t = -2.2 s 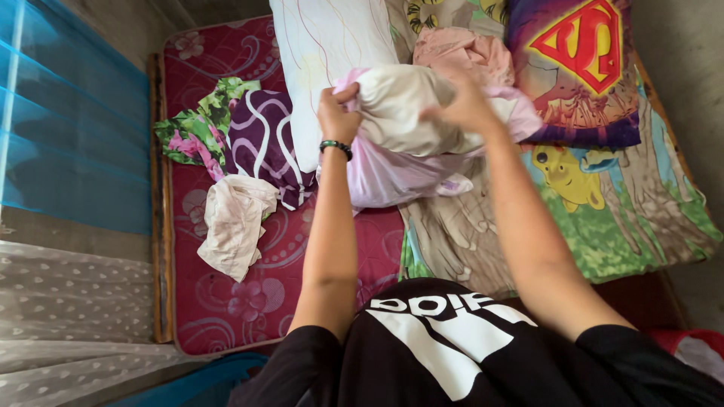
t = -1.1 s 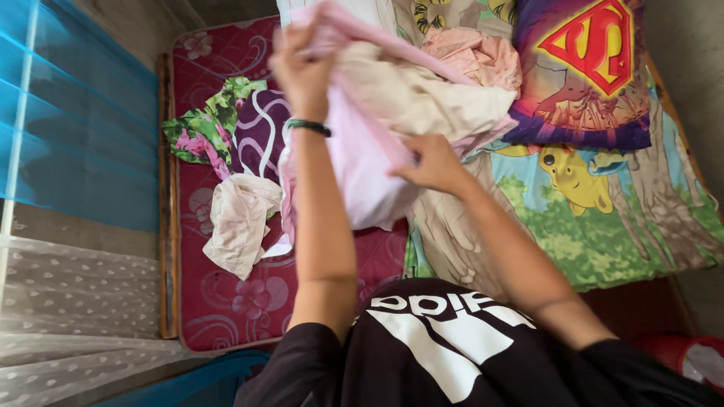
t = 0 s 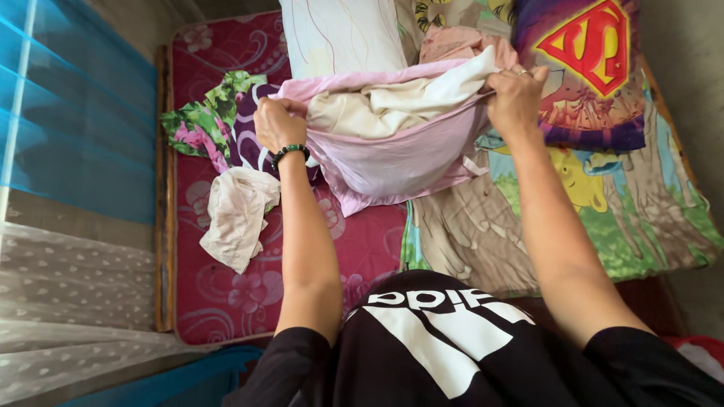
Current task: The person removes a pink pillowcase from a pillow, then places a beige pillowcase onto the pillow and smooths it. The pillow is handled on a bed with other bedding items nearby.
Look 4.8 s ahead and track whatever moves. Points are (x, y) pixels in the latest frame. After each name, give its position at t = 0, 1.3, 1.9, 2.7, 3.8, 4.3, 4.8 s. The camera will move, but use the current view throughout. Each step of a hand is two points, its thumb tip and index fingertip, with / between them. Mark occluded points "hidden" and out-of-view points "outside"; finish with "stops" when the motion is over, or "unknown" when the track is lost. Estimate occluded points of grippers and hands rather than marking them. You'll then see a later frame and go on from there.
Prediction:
pink and white pillowcase with purple trim: (396, 156) (409, 182) (404, 177) (420, 169) (413, 155) (417, 154) (420, 151)
cream pillow: (390, 107) (348, 143) (360, 148) (379, 167) (347, 171) stops
left hand: (297, 120)/(303, 109) (423, 149)/(413, 143) (391, 123)/(378, 106) (408, 111)/(407, 99) (404, 104)/(409, 98) (401, 103)/(409, 98) (385, 94)/(402, 89)
right hand: (500, 92)/(491, 94) (429, 131)/(423, 121) (435, 108)/(433, 97) (427, 102)/(430, 91) (422, 94)/(423, 78) (426, 93)/(429, 75) (421, 94)/(424, 80)

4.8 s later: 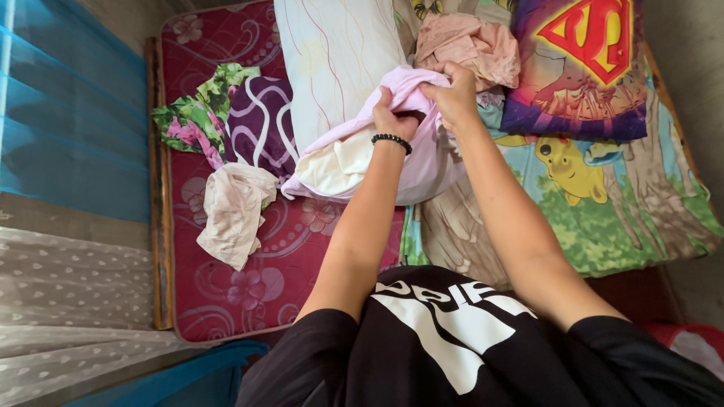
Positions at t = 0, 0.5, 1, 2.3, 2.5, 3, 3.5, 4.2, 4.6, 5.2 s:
pink and white pillowcase with purple trim: (419, 147) (420, 150) (424, 128) (435, 87) (438, 93) (383, 115) (413, 100) (411, 112) (371, 115) (376, 127)
cream pillow: (342, 163) (340, 163) (390, 173) (403, 183) (406, 189) (395, 184) (382, 166) (394, 157) (399, 129) (445, 131)
left hand: (383, 86)/(402, 81) (399, 85)/(403, 91) (400, 57)/(389, 55) (413, 46)/(413, 61) (414, 53)/(418, 65) (388, 89)/(361, 63) (381, 93)/(389, 78) (380, 103)/(383, 102) (364, 127)/(369, 117) (421, 129)/(429, 88)
right hand: (420, 89)/(424, 73) (438, 84)/(448, 67) (480, 66)/(478, 60) (393, 129)/(390, 113) (402, 119)/(399, 114) (418, 88)/(402, 93) (405, 124)/(398, 116) (386, 145)/(386, 135) (425, 103)/(425, 92) (388, 146)/(386, 131)

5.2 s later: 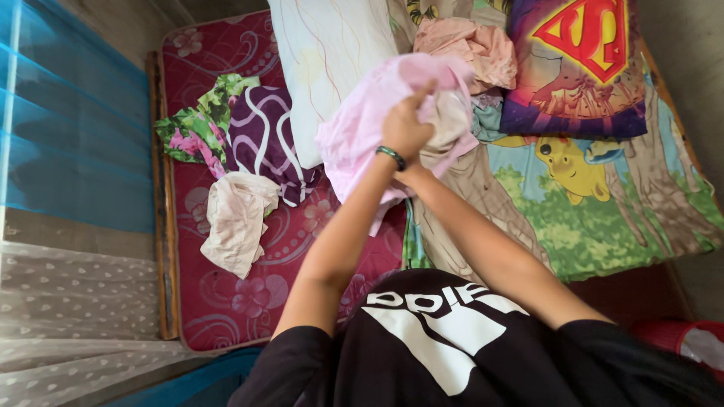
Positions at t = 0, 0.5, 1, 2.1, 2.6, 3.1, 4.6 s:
pink and white pillowcase with purple trim: (373, 124) (351, 132) (365, 149) (364, 150) (371, 127) (365, 130) (369, 103)
cream pillow: (441, 124) (402, 152) (391, 159) (401, 178) (391, 150) (394, 165) (380, 135)
left hand: (417, 123)/(422, 82) (390, 128)/(384, 98) (376, 128)/(367, 130) (402, 150)/(393, 116) (358, 125)/(363, 107) (382, 150)/(380, 128) (331, 101)/(345, 96)
right hand: (386, 143)/(384, 128) (424, 136)/(460, 114) (411, 121)/(416, 111) (402, 123)/(398, 115) (397, 160)/(395, 147) (377, 146)/(375, 139) (435, 76)/(424, 78)

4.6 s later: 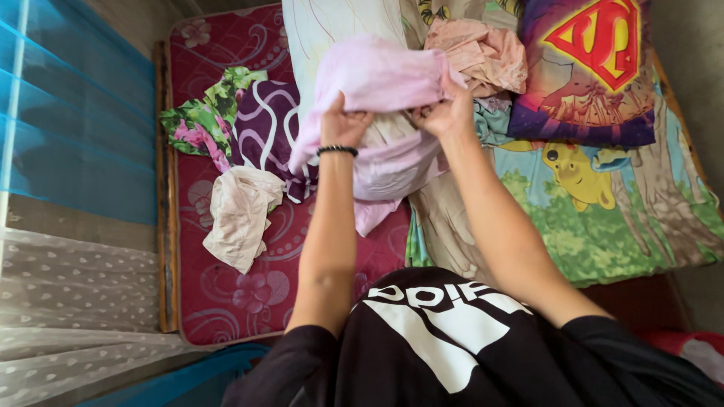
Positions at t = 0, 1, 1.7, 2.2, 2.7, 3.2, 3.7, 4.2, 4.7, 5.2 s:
pink and white pillowcase with purple trim: (379, 102) (386, 144) (406, 160) (424, 145) (419, 129) (398, 95) (412, 78) (383, 111) (392, 112) (397, 138)
cream pillow: (388, 133) hidden hidden (429, 182) (429, 171) (392, 135) (393, 136) hidden hidden hidden
left hand: (341, 97)/(356, 94) (371, 154)/(378, 154) (353, 111)/(348, 120) (407, 112)/(389, 101) (375, 108)/(356, 104) (331, 62)/(305, 64) (325, 42)/(300, 41) (375, 105)/(366, 101) (385, 90)/(387, 86) (394, 67)/(384, 54)
right hand: (445, 78)/(435, 80) (373, 138)/(369, 103) (407, 144)/(410, 112) (425, 91)/(435, 66) (484, 113)/(479, 91) (470, 28)/(479, 18) (490, 6)/outside (424, 46)/(430, 20) (414, 47)/(414, 24) (411, 55)/(422, 57)

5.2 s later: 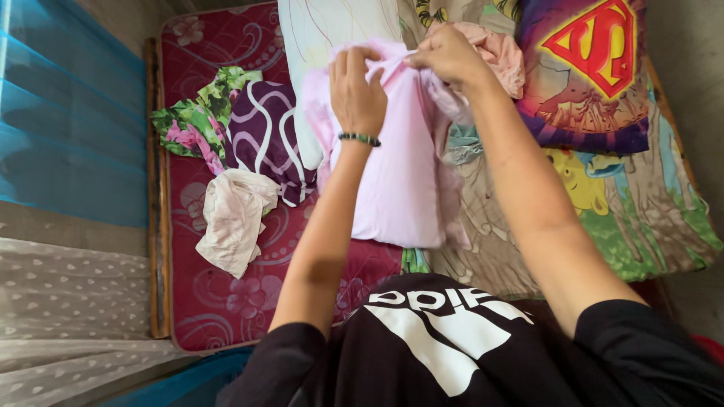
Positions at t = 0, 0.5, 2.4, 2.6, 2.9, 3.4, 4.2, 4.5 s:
pink and white pillowcase with purple trim: (394, 147) (395, 147) (348, 57) (349, 57) (350, 56) (344, 52) (352, 45) (353, 53)
left hand: (391, 77)/(381, 64) (421, 70)/(398, 57) (284, 52)/(272, 38) (309, 108)/(314, 114) (328, 118)/(310, 118) (326, 91)/(323, 98) (355, 107)/(338, 70) (354, 104)/(340, 62)
right hand: (407, 63)/(418, 65) (414, 23)/(412, 33) (432, 43)/(438, 20) (421, 89)/(430, 70) (396, 118)/(402, 112) (369, 117)/(375, 130) (373, 103)/(366, 104) (374, 111)/(368, 109)

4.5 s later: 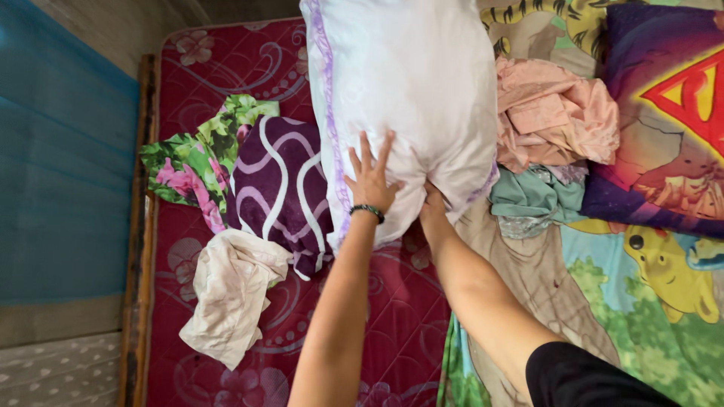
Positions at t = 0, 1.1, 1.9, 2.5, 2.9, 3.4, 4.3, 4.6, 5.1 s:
pink and white pillowcase with purple trim: (405, 107) (423, 237) (412, 222) (451, 219) (430, 228) (439, 209) (437, 276) (463, 146) (402, 187)
left hand: (402, 190)/(391, 134) (451, 278)/(442, 248) (389, 212)/(323, 200) (355, 296)/(330, 290) (413, 257)/(390, 215) (372, 221)/(321, 208) (386, 261)/(379, 202) (344, 123)/(360, 91) (385, 276)/(386, 261)
right hand: (419, 175)/(411, 169) (506, 276)/(505, 253) (477, 202)/(523, 164) (553, 151)/(566, 97) (441, 236)/(444, 200) (537, 214)/(548, 213) (529, 223)/(510, 185) unknown

